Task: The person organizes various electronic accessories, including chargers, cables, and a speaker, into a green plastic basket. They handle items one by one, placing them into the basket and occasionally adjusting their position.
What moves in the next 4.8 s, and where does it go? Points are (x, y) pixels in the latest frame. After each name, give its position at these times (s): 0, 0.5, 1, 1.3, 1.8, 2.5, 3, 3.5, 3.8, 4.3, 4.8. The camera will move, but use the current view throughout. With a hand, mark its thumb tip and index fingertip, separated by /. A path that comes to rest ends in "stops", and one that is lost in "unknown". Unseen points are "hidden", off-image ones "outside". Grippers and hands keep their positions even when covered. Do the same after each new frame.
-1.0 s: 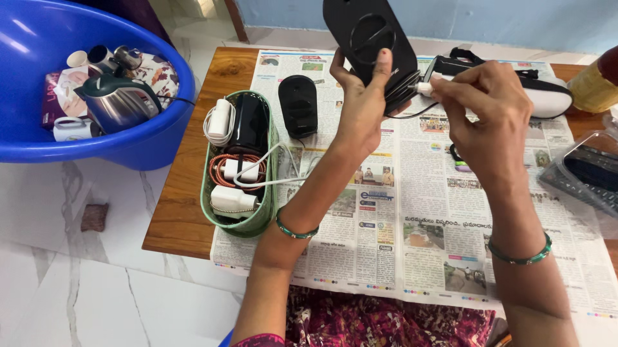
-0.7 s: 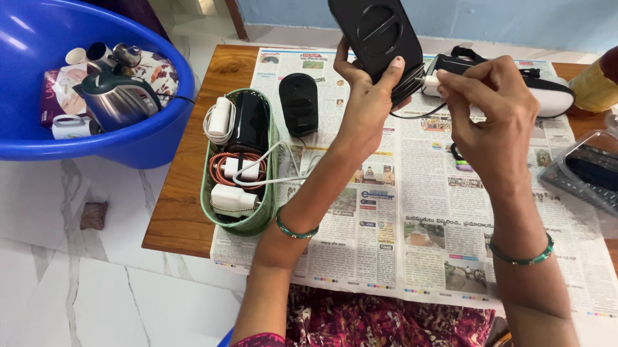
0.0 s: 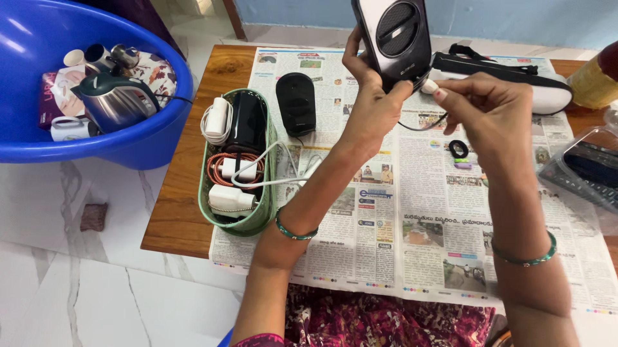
black oval speaker with wrapped cable: (396, 37) (400, 40) (407, 43) (410, 46) (405, 48) (413, 60) (404, 55) (401, 61) (381, 81) (318, 61) (289, 54)
left hand: (408, 81)/(357, 27) (406, 79)/(365, 40) (411, 83)/(373, 40) (417, 93)/(377, 44) (415, 70)/(377, 42) (416, 75)/(387, 53) (404, 58)/(394, 47) (403, 73)/(381, 63) (404, 127)/(352, 92) (214, 202)/(185, 170) (218, 196)/(195, 169)
right hand: (438, 92)/(437, 85) (443, 88)/(446, 72) (436, 92)/(439, 75) (442, 94)/(438, 82) (426, 94)/(436, 93) (494, 51)/(489, 54) (458, 69)/(451, 78) (414, 97)/(408, 85) (375, 116)/(382, 85) (317, 87)/(330, 45) (316, 82)/(325, 52)

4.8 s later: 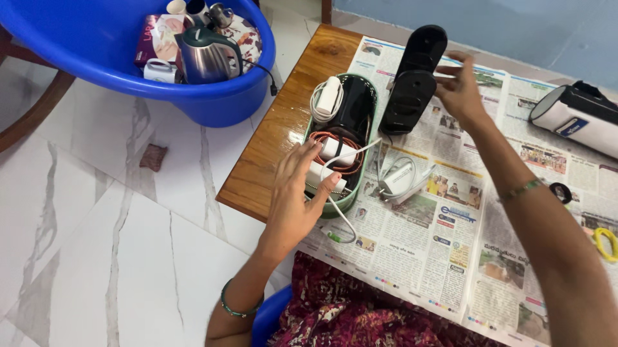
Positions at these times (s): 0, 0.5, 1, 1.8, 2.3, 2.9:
white charger with long white cable: (402, 179) (457, 190) (526, 204) outside (535, 189) (268, 148)
left hand: (337, 177)/(318, 144) (421, 199)/(424, 172) (505, 196)/(495, 195) (595, 257)/(609, 192) (522, 176)/(533, 173) (238, 130)/(260, 102)
right hand: (429, 84)/(449, 56) (399, 199)/(397, 173) (540, 222)/(527, 182) outside (557, 229)/(610, 227) (361, 153)/(376, 134)

